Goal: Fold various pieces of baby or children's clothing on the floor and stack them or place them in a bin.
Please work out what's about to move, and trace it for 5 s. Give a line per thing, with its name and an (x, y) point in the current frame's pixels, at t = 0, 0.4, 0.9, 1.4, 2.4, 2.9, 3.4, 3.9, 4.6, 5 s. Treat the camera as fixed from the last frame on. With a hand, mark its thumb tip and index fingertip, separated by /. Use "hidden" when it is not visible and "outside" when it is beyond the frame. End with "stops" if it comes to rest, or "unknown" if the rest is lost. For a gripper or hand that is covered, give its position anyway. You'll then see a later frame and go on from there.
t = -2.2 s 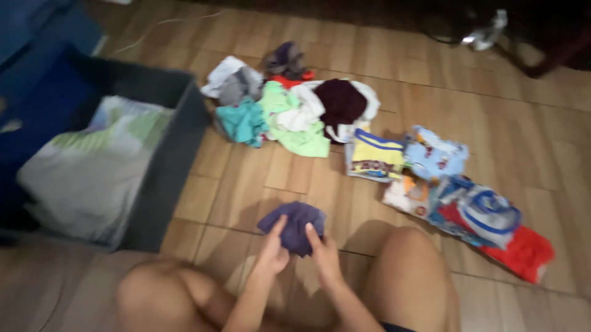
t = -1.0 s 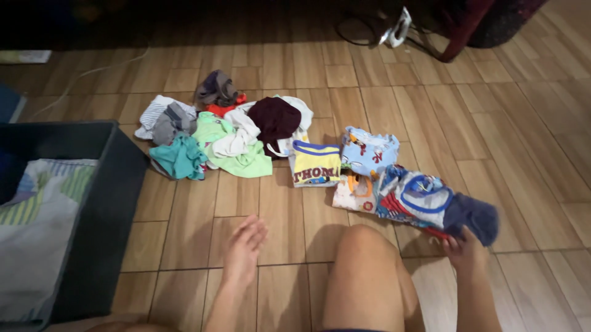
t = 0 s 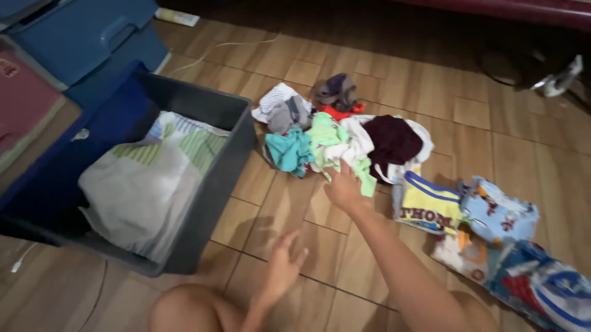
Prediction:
light green cartoon tank top: (332, 148) (332, 141) (318, 188) (322, 238) (313, 296) (323, 301) (321, 300) (325, 252) (318, 281) (321, 290)
left hand: (305, 250)/(297, 231) (300, 267)/(296, 251) (318, 262)/(300, 237) (258, 244)/(257, 236) (296, 331)/(293, 315) (269, 286)/(264, 281) (268, 262)/(260, 260) (252, 256)/(244, 241) (259, 308)/(267, 299) (252, 274)/(254, 274)
right hand: (327, 187)/(324, 169) (326, 155)/(327, 143) (317, 185)/(318, 183) (360, 203)/(355, 185) outside/(324, 321) (391, 282)/(396, 285) (395, 261)/(390, 254) (422, 272)/(420, 264) (400, 316)/(408, 311) (394, 279)/(396, 274)

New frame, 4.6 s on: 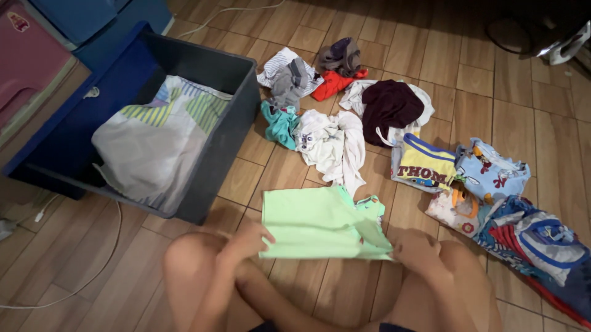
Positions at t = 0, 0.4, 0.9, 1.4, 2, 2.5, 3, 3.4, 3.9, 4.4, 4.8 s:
light green cartoon tank top: (319, 226) (321, 233) (321, 231) (328, 242) (326, 239) (339, 235) (354, 238) (358, 236) (301, 239) (317, 235) (389, 240)
left hand: (265, 248)/(272, 241) (259, 218)/(261, 219) (270, 201)/(269, 195) (269, 241)/(274, 242) (267, 245)/(273, 242) (291, 238)/(280, 215) (311, 242)/(303, 232) (322, 244)/(322, 236) (279, 234)/(298, 235) (287, 215)/(320, 220) (329, 216)/(354, 215)
right hand: (392, 255)/(399, 252) (388, 225)/(390, 221) (381, 208)/(380, 205) (389, 224)/(393, 219) (360, 239)/(352, 231) (321, 237)/(314, 237) (330, 231)/(331, 226) (320, 237)/(331, 228) (293, 247)/(297, 238) (311, 237)/(323, 224) (406, 238)/(396, 231)

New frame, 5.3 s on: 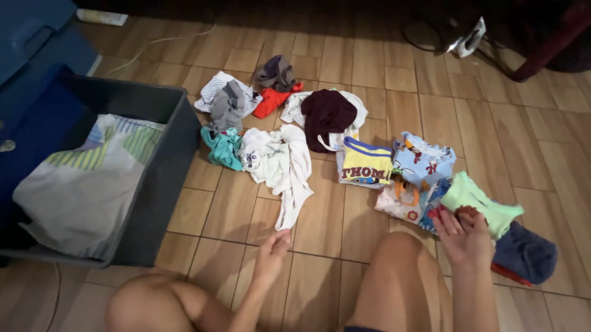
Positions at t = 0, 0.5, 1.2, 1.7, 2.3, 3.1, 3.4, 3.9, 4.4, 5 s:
light green cartoon tank top: (478, 206) (466, 217) stops
white tank top: (295, 175) (295, 180) (290, 250) (314, 235) (304, 238) (297, 246) (301, 243) (294, 253) (282, 199) (210, 250)
left hand: (288, 240)/(289, 232) (298, 241)/(292, 229) (290, 266)/(282, 235) (264, 263)/(265, 241) (241, 243)/(246, 226) (276, 252)/(276, 237) (288, 239)/(285, 233) (289, 243)/(287, 227) (199, 176)/(205, 165) (153, 229)/(163, 222)
right hand: (484, 215)/(461, 211) (368, 214)/(360, 212) (294, 243)/(289, 241) (344, 209)/(343, 200) (360, 213)/(355, 204) (314, 231)/(315, 237) (320, 230)/(325, 227) (313, 215)/(312, 209) (352, 163)/(350, 160) (340, 198)/(337, 195)

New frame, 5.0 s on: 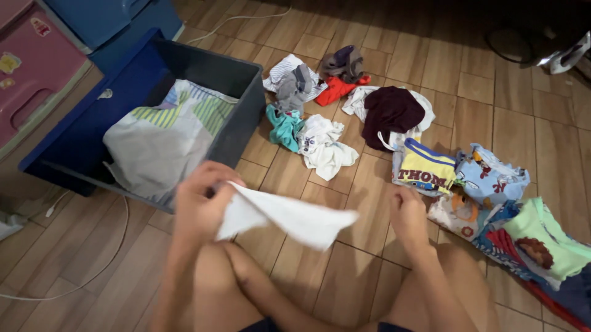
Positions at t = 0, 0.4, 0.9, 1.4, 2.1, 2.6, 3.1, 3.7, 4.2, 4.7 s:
white tank top: (282, 217) (241, 223) (252, 227) (244, 234) (272, 192) (311, 211) (320, 247) (320, 204) (324, 205) (322, 214)
left hand: (229, 187)/(238, 183) (208, 197)/(221, 186) (225, 205)/(240, 196) (197, 209)/(209, 196) (186, 148)/(190, 138) (242, 236)/(249, 230) (266, 221)/(255, 221) (251, 168)/(241, 158) (264, 224)/(268, 217) (259, 202)/(263, 197)
right hand: (395, 196)/(393, 194) (294, 253)/(288, 248) (285, 230)/(283, 219) (297, 254)/(286, 245) (375, 193)/(371, 188) (402, 235)/(398, 230) (399, 217)/(397, 224) (408, 189)/(408, 192) (402, 235)/(404, 228) (399, 222)/(400, 220)

